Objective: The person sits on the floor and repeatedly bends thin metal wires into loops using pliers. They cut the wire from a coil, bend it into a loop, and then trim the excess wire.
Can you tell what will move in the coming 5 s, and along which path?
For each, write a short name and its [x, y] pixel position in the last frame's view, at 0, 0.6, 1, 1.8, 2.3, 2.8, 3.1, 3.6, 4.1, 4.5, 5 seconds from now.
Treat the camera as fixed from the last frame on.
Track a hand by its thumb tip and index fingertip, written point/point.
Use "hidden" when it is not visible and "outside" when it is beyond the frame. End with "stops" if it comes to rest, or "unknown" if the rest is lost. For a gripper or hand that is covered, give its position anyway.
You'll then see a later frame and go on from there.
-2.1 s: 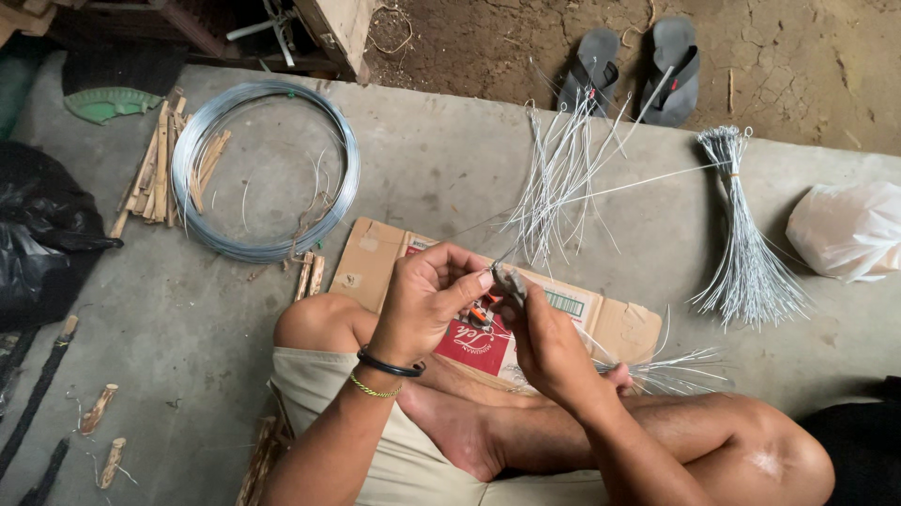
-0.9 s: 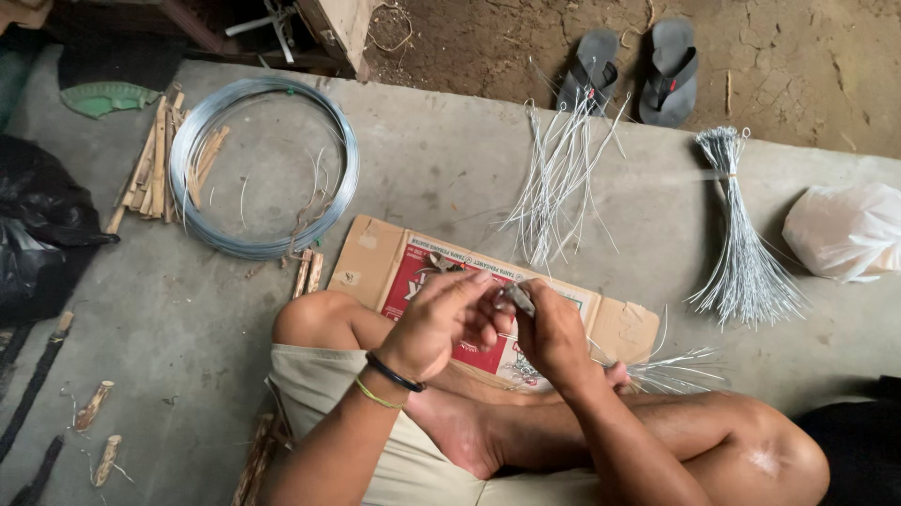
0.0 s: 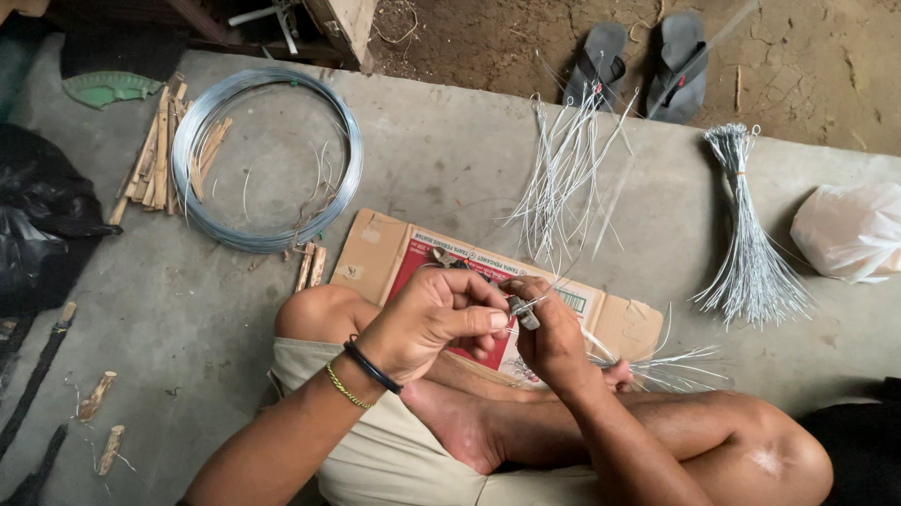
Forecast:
gray metal pliers: [525, 313] [530, 323] [534, 322] [527, 311] [527, 311] [526, 311] [524, 310] [527, 318] [530, 330] [531, 331] [525, 318]
thin looped wire piece: [515, 311] [519, 323] [527, 321] [519, 302] [518, 304] [516, 299] [512, 295] [510, 307] [525, 331] [526, 331] [518, 314]
left hand: [495, 315]/[501, 310] [505, 327]/[491, 301] [515, 328]/[506, 310] [507, 311]/[493, 292] [501, 323]/[503, 308] [488, 331]/[506, 309] [491, 323]/[501, 301] [496, 314]/[508, 347] [511, 333]/[508, 364] [511, 334]/[510, 367] [512, 324]/[507, 351]
right hand: [524, 305]/[516, 281] [509, 307]/[516, 285] [514, 308]/[520, 291] [511, 318]/[510, 297] [509, 319]/[525, 292] [508, 322]/[515, 307] [515, 319]/[517, 309] [520, 313]/[524, 299] [496, 327]/[509, 300] [502, 325]/[517, 307] [497, 336]/[519, 309]

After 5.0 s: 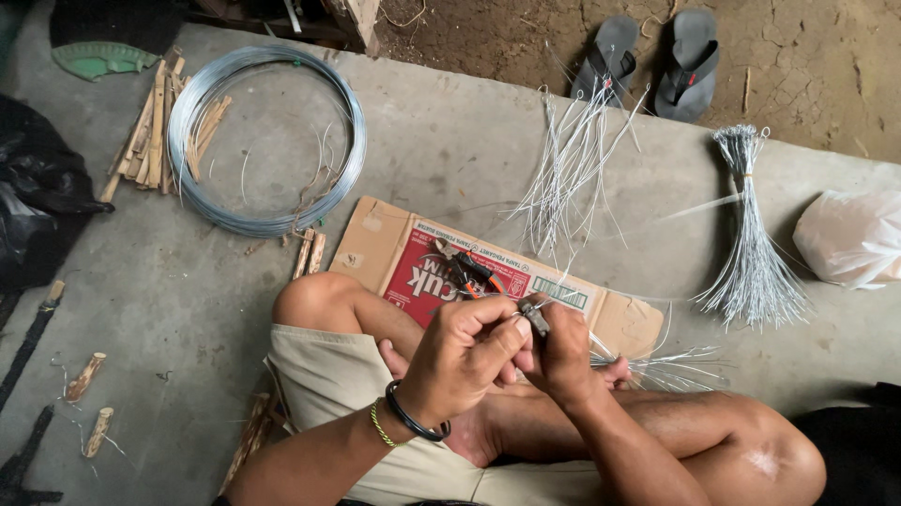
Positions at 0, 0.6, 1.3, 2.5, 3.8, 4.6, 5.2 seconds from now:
gray metal pliers: [534, 316] [523, 307] [522, 314] [511, 314] [510, 310] [510, 303] [523, 321]
thin looped wire piece: [528, 312] [510, 294] [509, 301] [501, 302] [498, 293] [500, 293] [514, 312]
left hand: [523, 323]/[517, 350] [511, 310]/[487, 322] [491, 304]/[508, 341] [491, 310]/[490, 325] [490, 312]/[487, 303] [490, 302]/[494, 314] [502, 323]/[506, 331]
right hand: [505, 333]/[528, 307] [520, 319]/[520, 300] [525, 321]/[519, 307] [518, 324]/[514, 305] [512, 321]/[512, 300] [509, 317]/[503, 285] [511, 316]/[518, 307]

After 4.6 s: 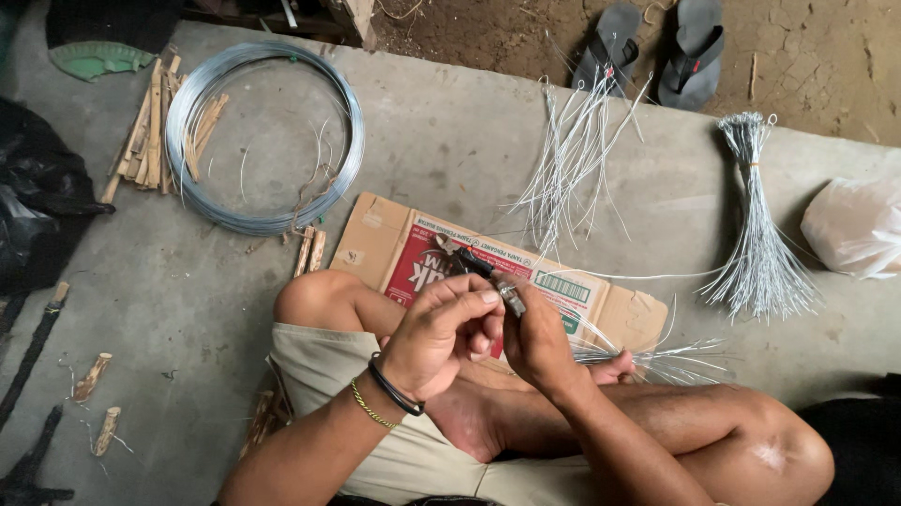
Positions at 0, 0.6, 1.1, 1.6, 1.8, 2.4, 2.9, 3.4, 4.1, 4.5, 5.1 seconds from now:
gray metal pliers: [510, 295] [523, 313] [503, 295] [501, 293] [502, 301] [503, 298] [503, 297] [489, 288] [494, 298] [490, 297] hidden
thin looped wire piece: [498, 285] [513, 305] [493, 278] [491, 279] [492, 293] [493, 284] [494, 283] [481, 265] [476, 247] [489, 271] [521, 297]
left hand: [488, 295]/[492, 307] [500, 316]/[505, 324] [487, 294]/[476, 294] [482, 289]/[479, 301] [478, 291]/[488, 309] [486, 289]/[489, 297] [490, 295]/[482, 299] [473, 289]/[465, 279] [457, 247]/[468, 273] [467, 261]/[468, 302] [522, 340]/[504, 337]
right hand: [508, 309]/[502, 277] [510, 309]/[517, 299] [499, 315]/[507, 304] [499, 305]/[503, 296] [505, 311]/[506, 289] [496, 313]/[498, 290] [501, 313]/[503, 303] [482, 309]/[485, 295] [493, 315]/[506, 314] [495, 311]/[496, 290] [561, 335]/[599, 326]

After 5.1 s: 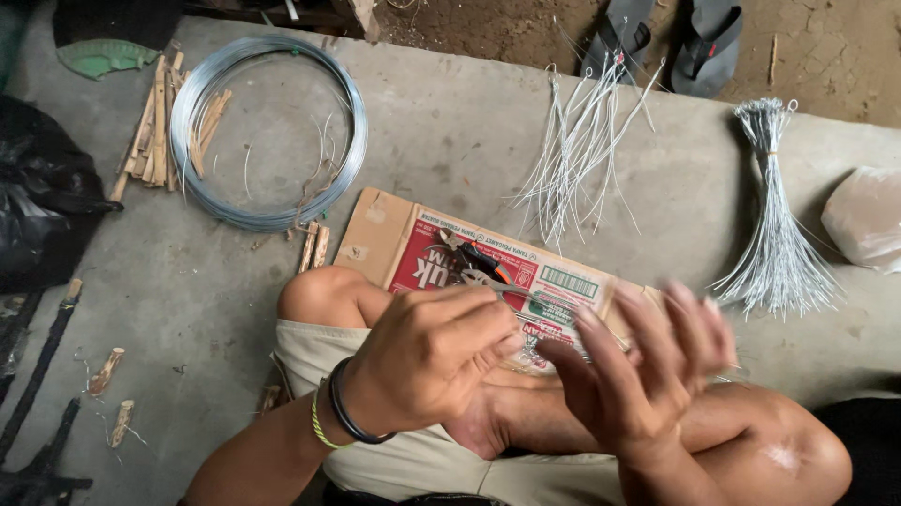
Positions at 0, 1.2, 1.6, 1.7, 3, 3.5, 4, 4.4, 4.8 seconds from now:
black and orange wire cutters: [479, 261] [479, 261] [479, 261] [479, 261] [479, 261] [479, 261] [479, 261] [397, 243] [337, 210]
thin looped wire piece: [517, 292] [494, 243] [342, 234] [308, 253] [428, 352] [431, 300] [441, 298] [440, 293] [427, 282]
left hand: [517, 337]/[499, 334] [490, 232]/[494, 228] [289, 209]/[287, 206] [211, 224]/[205, 223] [426, 355]/[426, 345] [413, 311]/[423, 306] [426, 310]/[438, 306] [426, 305]/[440, 300] [416, 293]/[435, 280]
right hand: [560, 331]/[598, 321] [523, 301]/[511, 275] [487, 313]/[479, 297] [481, 331]/[469, 315] [444, 364]/[430, 341] [521, 322]/[531, 284] [509, 304]/[521, 283] [492, 299]/[510, 274] [508, 291]/[484, 276]

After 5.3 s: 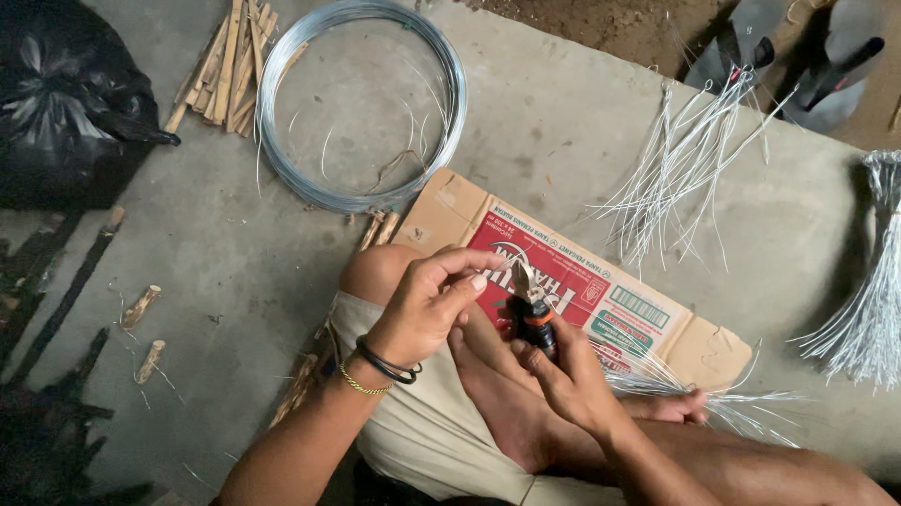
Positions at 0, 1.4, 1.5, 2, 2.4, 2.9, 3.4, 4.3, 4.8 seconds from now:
black and orange wire cutters: [532, 309] [533, 299] [536, 303] [528, 285] stops
thin looped wire piece: [496, 270] [515, 290] [542, 284] [601, 271] hidden hidden hidden hidden hidden
coil of silver wire: [362, 104] [362, 104] [362, 104] [362, 104] [362, 104] [362, 104] [329, 77] [364, 105] [373, 104]
left hand: [480, 282]/[503, 267] [496, 298]/[503, 293] [517, 295]/[518, 291] [561, 221]/[582, 197] [421, 132]/[420, 128] [400, 193]/[386, 179] [312, 228]/[317, 226] [10, 388]/[8, 349] [274, 325]/[253, 276]
right hand: [514, 344]/[508, 314] [520, 310]/[541, 280] [543, 292]/[544, 279] [621, 268]/[613, 261] [646, 260]/[667, 248] [500, 200]/[497, 183] [454, 191]/[429, 165] [451, 196]/[432, 172] [458, 179]/[451, 148]

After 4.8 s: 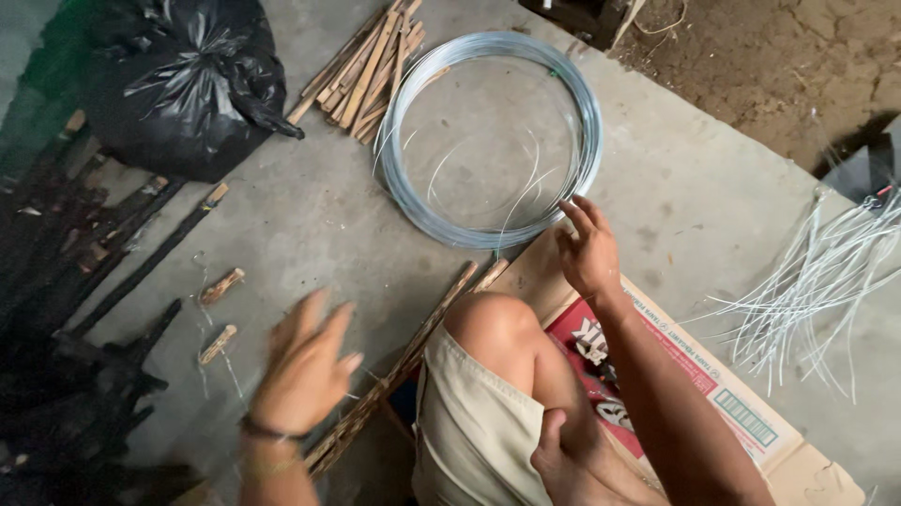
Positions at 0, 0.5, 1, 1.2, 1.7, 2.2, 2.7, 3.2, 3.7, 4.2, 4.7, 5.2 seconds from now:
coil of silver wire: [490, 139] [482, 137] [482, 138] [476, 138] [473, 140] [480, 101] stops
long strand of silver wire: hidden [577, 165] [588, 173] [627, 178] outside outside outside outside outside outside outside outside
thin looped wire piece: hidden hidden hidden hidden hidden hidden hidden [711, 408] [648, 435] outside outside outside
left hand: [356, 357]/[346, 302] [496, 248]/[496, 229] [470, 237]/[474, 236] [467, 233]/[468, 237] [464, 234]/[465, 237] [473, 215]/[477, 188] [672, 403]/[689, 395] [667, 430]/[679, 421] [641, 437]/[642, 412] outside outside outside
right hand: [560, 233]/[561, 200] [584, 172]/[574, 156] [597, 164]/[598, 159] [669, 148]/[660, 144] outside outside outside outside outside outside outside outside

